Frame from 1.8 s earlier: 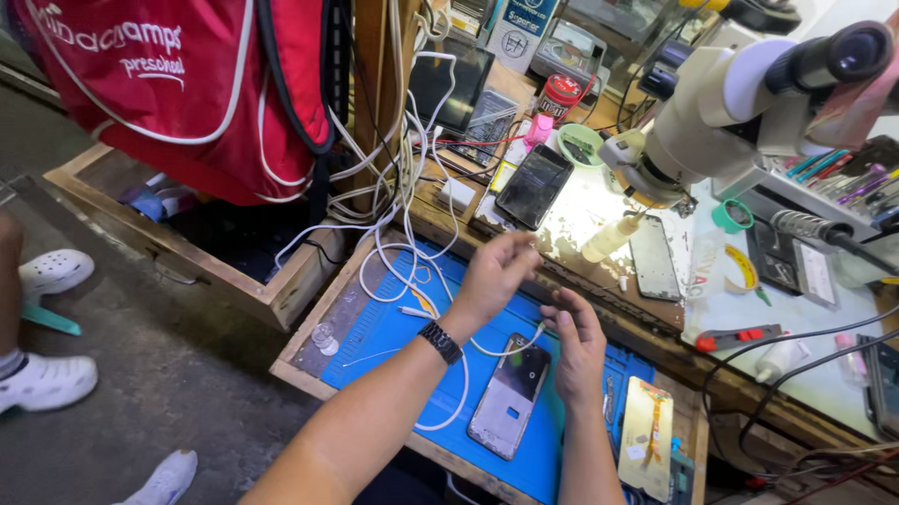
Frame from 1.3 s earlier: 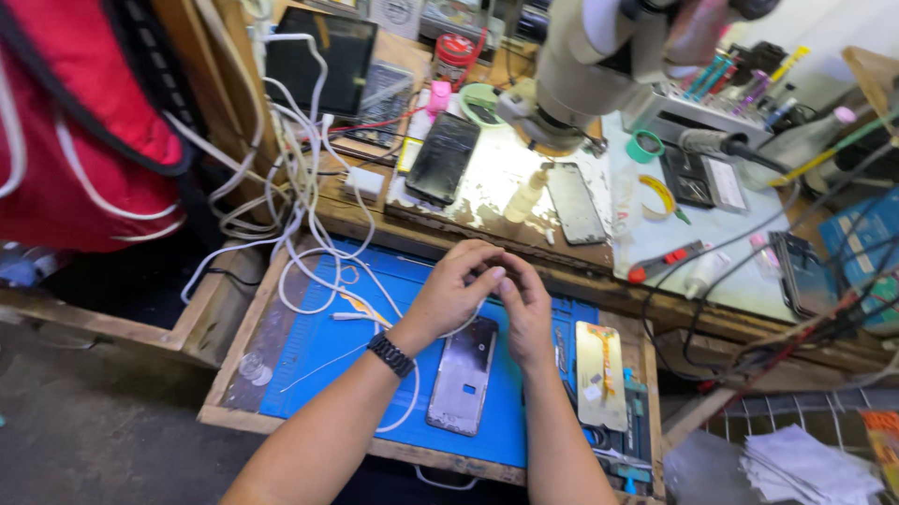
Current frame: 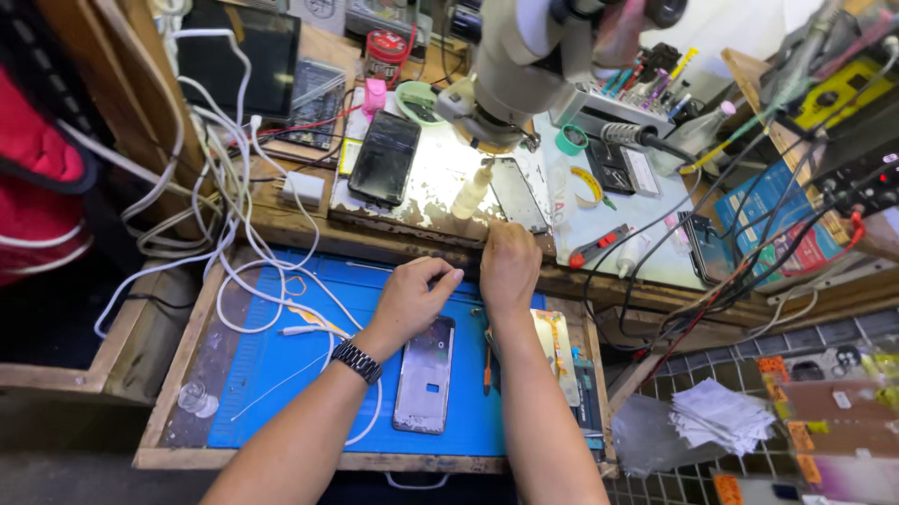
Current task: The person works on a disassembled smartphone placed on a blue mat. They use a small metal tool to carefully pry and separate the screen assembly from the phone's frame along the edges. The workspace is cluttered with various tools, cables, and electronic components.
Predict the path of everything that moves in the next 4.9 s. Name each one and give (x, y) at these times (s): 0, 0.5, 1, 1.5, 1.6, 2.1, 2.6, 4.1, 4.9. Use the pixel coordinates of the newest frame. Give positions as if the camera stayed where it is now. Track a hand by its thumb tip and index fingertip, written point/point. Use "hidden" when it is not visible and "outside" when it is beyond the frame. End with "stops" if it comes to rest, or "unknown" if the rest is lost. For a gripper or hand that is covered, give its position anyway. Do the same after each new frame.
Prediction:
left hand: (458, 275)/(451, 279) (420, 175)/(413, 186) (356, 164)/(359, 126) (336, 185)/(352, 169) (320, 188)/(343, 174) (296, 192)/(321, 175) (324, 203)/(328, 195) (272, 212)/(280, 226) (270, 211)/(280, 204)
right hand: (494, 232)/(493, 232) (463, 130)/(467, 125) (360, 155)/(353, 142) (353, 179)/(349, 154) (336, 181)/(331, 158) (315, 186)/(321, 162) (360, 169)/(366, 152) (284, 220)/(285, 214) (285, 225)/(287, 231)

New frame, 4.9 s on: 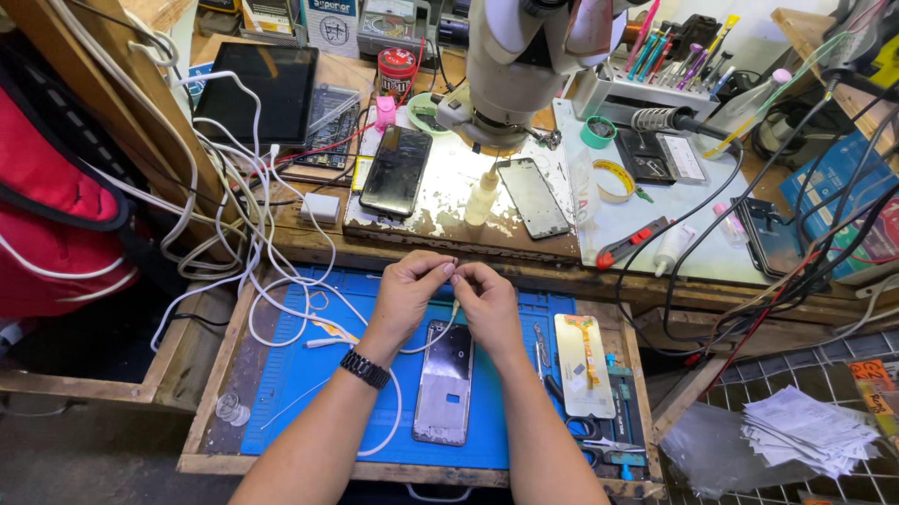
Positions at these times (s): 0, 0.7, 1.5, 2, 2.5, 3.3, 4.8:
left hand: (449, 268)/(453, 262) (451, 278)/(456, 273) (440, 292)/(443, 282) (437, 301)/(435, 291) (428, 302)/(428, 296) (427, 301)/(433, 302) (414, 292)/(421, 294)
right hand: (455, 276)/(454, 279) (461, 279)/(463, 277) (454, 289)/(454, 287) (445, 295)/(450, 292) (443, 298)/(446, 297) (434, 307)/(431, 300) (415, 303)/(417, 293)

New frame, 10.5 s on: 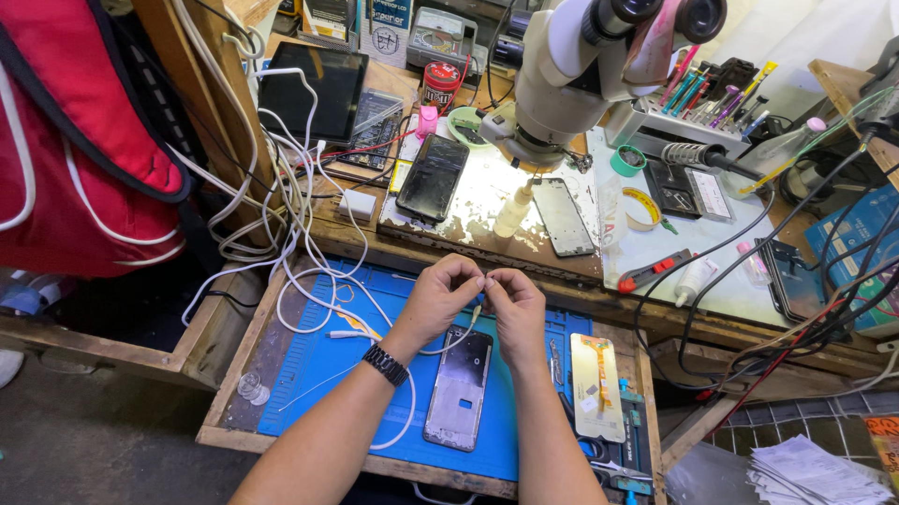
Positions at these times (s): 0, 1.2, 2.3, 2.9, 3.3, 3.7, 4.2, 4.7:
left hand: (483, 281)/(481, 284) (481, 269)/(483, 269) (483, 267)/(482, 272) (478, 266)/(480, 267) (477, 268)/(478, 269) (478, 266)/(479, 267) (470, 263)/(465, 256) (440, 308)/(436, 298)
right hand: (488, 281)/(486, 278) (503, 272)/(501, 267) (490, 273)/(488, 258) (488, 272)/(482, 262) (485, 272)/(483, 260) (486, 268)/(478, 261) (483, 264)/(480, 255) (513, 253)/(509, 245)

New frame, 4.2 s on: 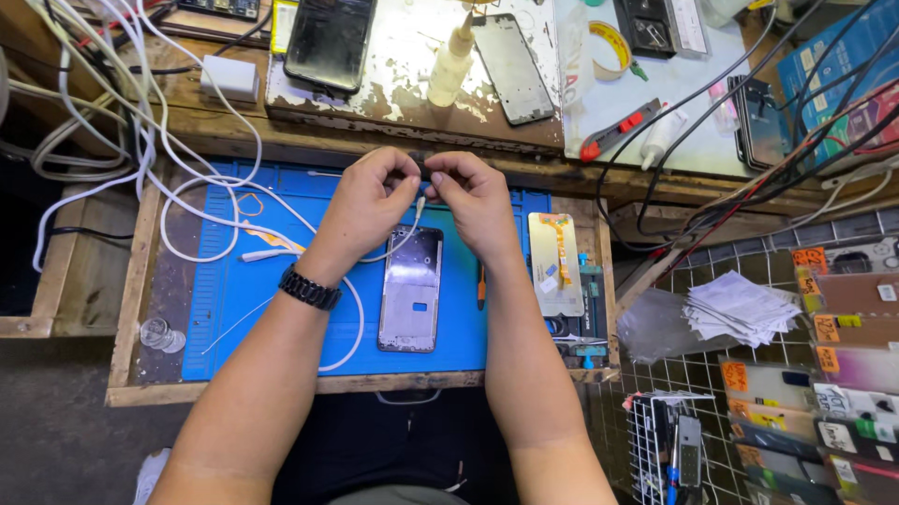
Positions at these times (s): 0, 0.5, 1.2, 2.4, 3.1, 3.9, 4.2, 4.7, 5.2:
disassembled smartphone frame: (412, 289) (412, 289) (405, 282) (391, 255) (372, 246) (380, 236) (380, 235) (406, 266) (426, 255)
thin metal pry knife: hidden hidden hidden hidden (434, 187) (469, 233) (483, 262) (497, 275) (507, 285)
left hand: (418, 182)/(410, 173) (389, 239)/(382, 227) (445, 271)/(400, 199) (360, 272)/(377, 225) (346, 280)/(360, 220) (372, 269)/(374, 199) (371, 272)/(364, 193) (404, 305)/(391, 235) (427, 294)/(414, 221)
right hand: (434, 176)/(429, 164) (471, 159)/(465, 148) (506, 219)/(501, 205) (458, 218)/(466, 199) (439, 194)/(452, 198) (457, 226)/(450, 213) (468, 267)/(509, 221) (487, 275)/(485, 256) (494, 269)/(501, 254)

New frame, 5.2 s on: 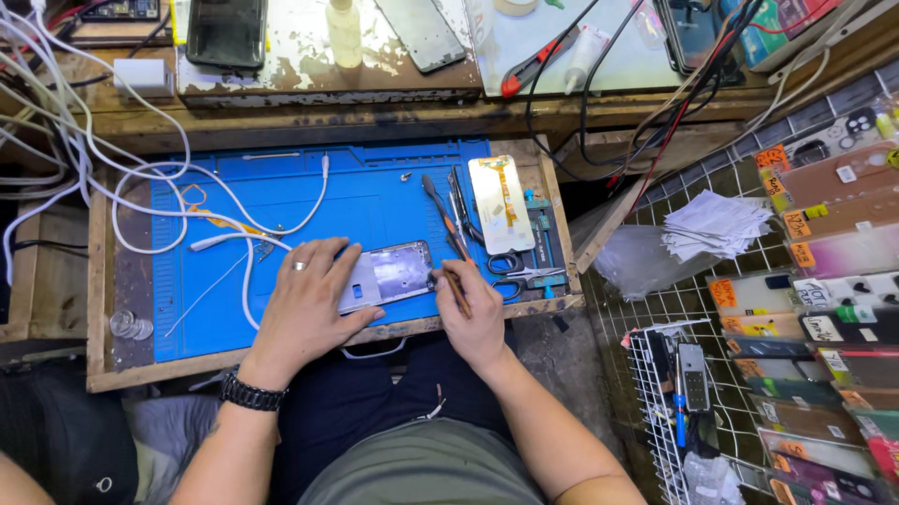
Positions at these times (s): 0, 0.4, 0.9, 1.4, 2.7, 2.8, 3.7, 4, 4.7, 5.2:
disassembled smartphone frame: (375, 276) (366, 264) (366, 241) (368, 233) (364, 222) (364, 222) (396, 253) (389, 260) (391, 277) (388, 276)
thin metal pry knife: (457, 292) (445, 286) (442, 274) (442, 261) (442, 251) (442, 252) (464, 266) (496, 295) (471, 291) (471, 292)
left hand: (381, 314)/(355, 247) (375, 305)/(353, 243) (381, 287)/(359, 223) (383, 278)/(362, 218) (393, 279)/(368, 209) (399, 307)/(385, 237) (425, 283)/(428, 235) (414, 305)/(435, 281) (426, 322)/(433, 285) (421, 323)/(430, 289)
right hand: (441, 279)/(446, 263) (435, 278)/(436, 263) (435, 274)/(435, 254) (437, 272)/(430, 248) (441, 252)/(435, 233) (441, 253)/(436, 233) (459, 261)/(455, 242) (483, 288)/(477, 267) (481, 305)/(467, 289) (487, 308)/(471, 292)

